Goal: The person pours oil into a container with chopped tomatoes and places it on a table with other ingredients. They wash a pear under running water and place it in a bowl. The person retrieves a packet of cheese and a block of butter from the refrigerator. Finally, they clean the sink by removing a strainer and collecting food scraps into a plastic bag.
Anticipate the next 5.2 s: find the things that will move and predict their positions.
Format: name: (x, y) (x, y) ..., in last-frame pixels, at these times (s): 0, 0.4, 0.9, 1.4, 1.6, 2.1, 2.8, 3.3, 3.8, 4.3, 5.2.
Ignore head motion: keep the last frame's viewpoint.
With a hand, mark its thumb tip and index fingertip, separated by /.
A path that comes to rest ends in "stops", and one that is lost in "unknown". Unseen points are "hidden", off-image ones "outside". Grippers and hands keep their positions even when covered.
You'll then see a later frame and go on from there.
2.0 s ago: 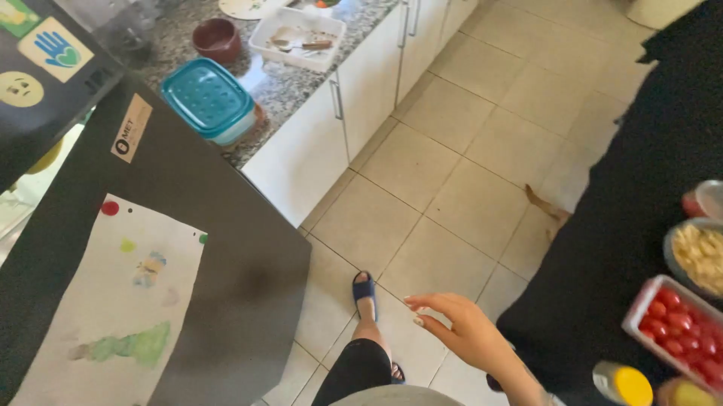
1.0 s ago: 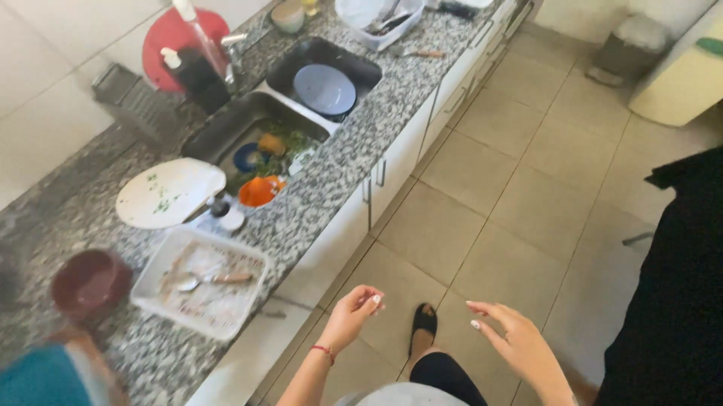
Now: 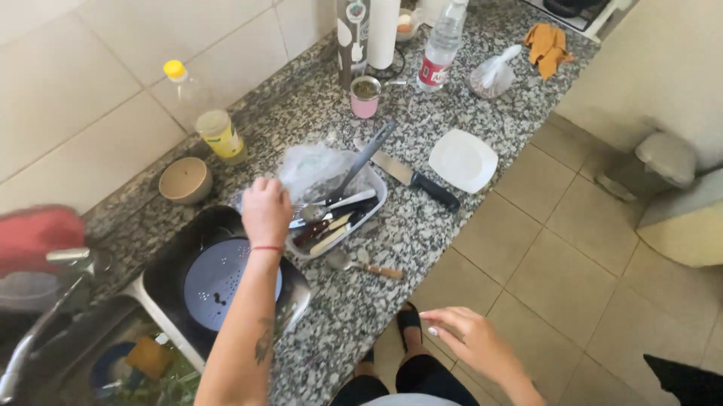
clear plastic bag: (307, 171) (358, 216) (290, 341) outside outside outside outside outside outside outside outside
clear plastic tub of cutlery: (337, 209) (337, 209) (328, 198) (325, 171) stops
spoon with wooden handle: (364, 266) (364, 266) (364, 266) (364, 266) (357, 263) (326, 166) (323, 181) stops
small pale green and beige bowl: (185, 180) (185, 180) (185, 180) (185, 180) (185, 180) (185, 180) (187, 178) (291, 154) (302, 154) stops
light blue colander: (226, 284) (226, 284) (226, 284) (226, 284) (226, 284) (226, 284) (226, 284) (226, 284) (220, 278) (154, 224) (168, 185)
left hand: (282, 192)/(277, 196) (356, 266)/(349, 247) (280, 380)/(274, 364) outside outside outside outside outside outside outside outside
right hand: (435, 328)/(422, 319) (371, 215)/(365, 189) (376, 176)/(380, 168) (370, 185)/(369, 187) (365, 280)/(375, 265) (341, 173)/(343, 162) (200, 202)/(197, 194) (277, 197)/(262, 164) (262, 291)/(268, 290) (216, 250)/(223, 237) (190, 237)/(200, 236)

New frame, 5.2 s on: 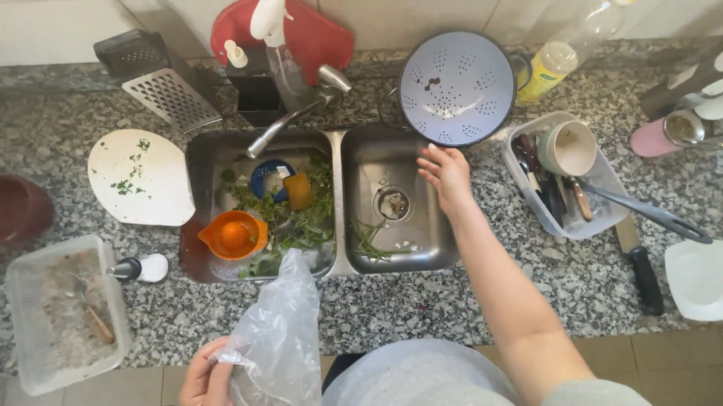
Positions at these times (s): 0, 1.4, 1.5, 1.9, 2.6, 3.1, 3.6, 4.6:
clear plastic bag: (277, 336) (284, 320) (282, 321) (284, 326) (277, 338) (275, 344) (280, 316) (302, 274)
light blue colander: (456, 89) (434, 127) (433, 129) (453, 111) (457, 116) stops
bunch of green herb stems: (369, 240) (369, 240) (369, 240) (369, 240) (369, 240) (359, 250) (358, 243) (314, 273)
left hand: (231, 353)/(239, 343) (236, 342)/(245, 331) (233, 349)/(240, 337) (236, 349)/(245, 341) (227, 354)/(231, 340) (229, 356)/(232, 344) (255, 360)/(270, 358) (301, 311)/(276, 259)
right hand: (431, 146)/(433, 149) (472, 155)/(464, 144) (467, 156)/(458, 145) (461, 129)/(476, 138) (384, 247)/(370, 207) (354, 268)/(361, 261) (351, 247)/(352, 254) (329, 273)/(323, 273)

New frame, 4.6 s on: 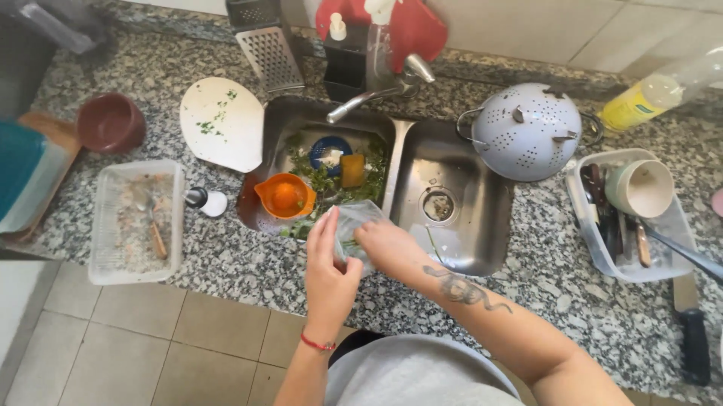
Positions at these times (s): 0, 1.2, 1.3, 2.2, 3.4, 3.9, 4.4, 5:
clear plastic bag: (356, 229) (338, 245) (341, 248) (369, 246) hidden (370, 225) (354, 262) (343, 276)
round metal sink strainer: (437, 205) (437, 205) (437, 205) (437, 205) (438, 208) (448, 172) (355, 251) (348, 257)
bunch of green herb stems: (352, 244) (349, 237) (351, 239) (367, 252) hidden (370, 222) hidden hidden
few thin green herb stems: (433, 245) (401, 259) (403, 260) (438, 179) hidden hidden hidden hidden
left hand: (347, 262)/(337, 209) (311, 271)/(294, 224) (312, 274)/(297, 225) (346, 263)/(335, 213) unknown
right hand: (370, 243)/(365, 242) (412, 251)/(398, 249) (422, 259)/(399, 254) (433, 187)/(429, 174) (442, 213)/(439, 206) (448, 181)/(445, 179) (369, 249)/(367, 244) (360, 259)/(346, 249)

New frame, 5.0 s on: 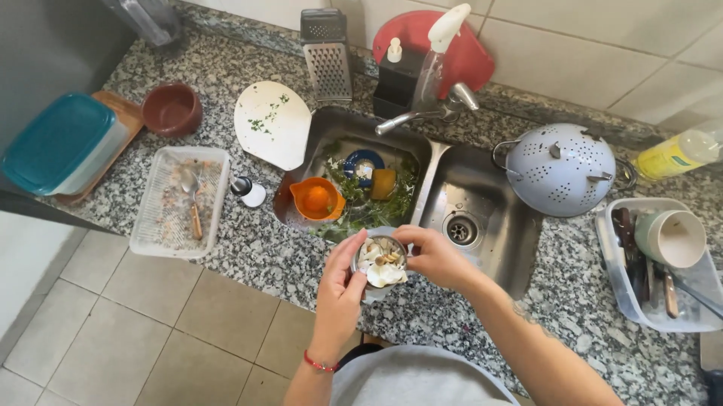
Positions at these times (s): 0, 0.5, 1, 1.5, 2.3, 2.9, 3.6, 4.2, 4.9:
clear plastic bag: (378, 276) (376, 267) (381, 264) (388, 265) (400, 270) (408, 262) (398, 262) (405, 273) (408, 261)
round metal sink strainer: (382, 261) (381, 265) (393, 285) (406, 284) (427, 281) (434, 287) (421, 281) (439, 272) (587, 297)
left hand: (359, 274)/(366, 235) (362, 282)/(365, 238) (384, 304)/(391, 260) (401, 304)/(415, 261) (402, 293)/(414, 247) (426, 271)/(421, 263) (409, 264)/(410, 261) (404, 271)/(400, 270) (383, 266)/(392, 256)
right hand: (394, 265)/(380, 253) (390, 272)/(386, 266) (411, 291)/(397, 277) (422, 299)/(416, 290) (444, 285)/(433, 276) (454, 285)/(440, 281) (443, 281)/(432, 274) (461, 279)/(451, 271) (530, 266)/(536, 250)

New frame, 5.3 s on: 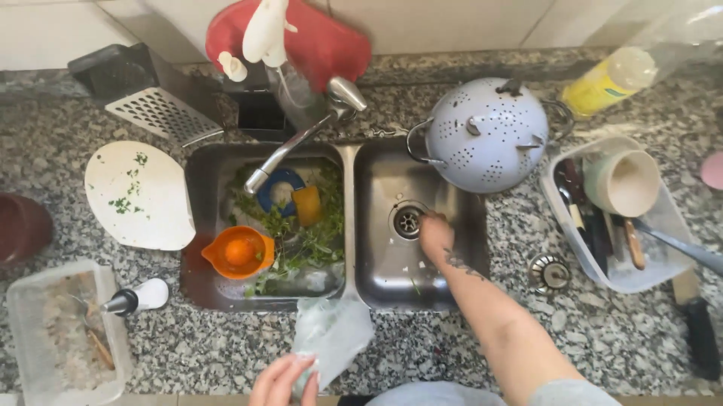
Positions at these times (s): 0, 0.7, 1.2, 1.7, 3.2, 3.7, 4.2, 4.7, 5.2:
clear plastic bag: (331, 336) (330, 328) (330, 333) (327, 349) (318, 357) (321, 374) (307, 377) (309, 365) (320, 362)
small white and green food scraps: (409, 274) (409, 274) (409, 274) (409, 274) (369, 266) (356, 273) (305, 383) hidden hidden
left hand: (313, 372)/(310, 357) (316, 368)/(318, 359) (323, 372)/(324, 351) (317, 390)/(320, 373) (314, 403)/(314, 385) outside/(312, 393) outside/(281, 368) (283, 405)/(275, 379) outside/(290, 378)
right hand: (428, 229)/(421, 227) (407, 200)/(405, 194) (414, 264)/(415, 266) (434, 280)/(428, 269) (371, 265)/(365, 270) (351, 273)/(359, 265) (313, 386)/(306, 383) (402, 264)/(381, 255) (388, 303)/(371, 296)

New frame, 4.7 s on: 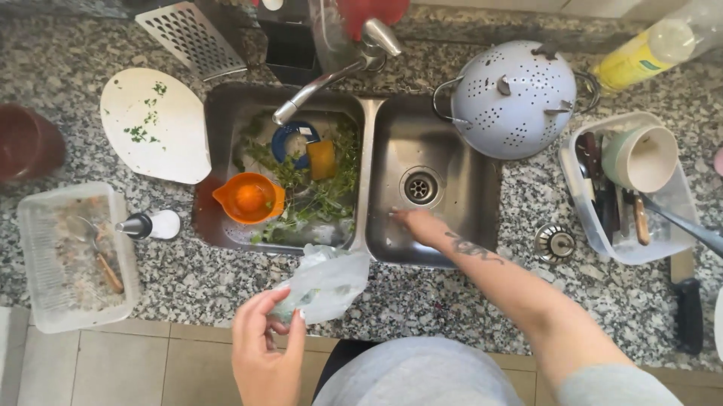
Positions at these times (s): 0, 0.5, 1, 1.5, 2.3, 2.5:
clear plastic bag: (324, 284) (334, 284) (331, 297) (299, 317) (104, 338) (79, 330)
left hand: (298, 316)/(291, 293) (310, 321)/(305, 295) (312, 312)/(294, 301) (296, 336)/(281, 322) (96, 337)/(71, 352) (62, 333)/(61, 331)
right hand: (410, 222)/(390, 213) (392, 257)/(376, 251) (367, 253)/(370, 247) (314, 312)/(305, 311) (127, 334)/(122, 340) (91, 341)/(81, 343)

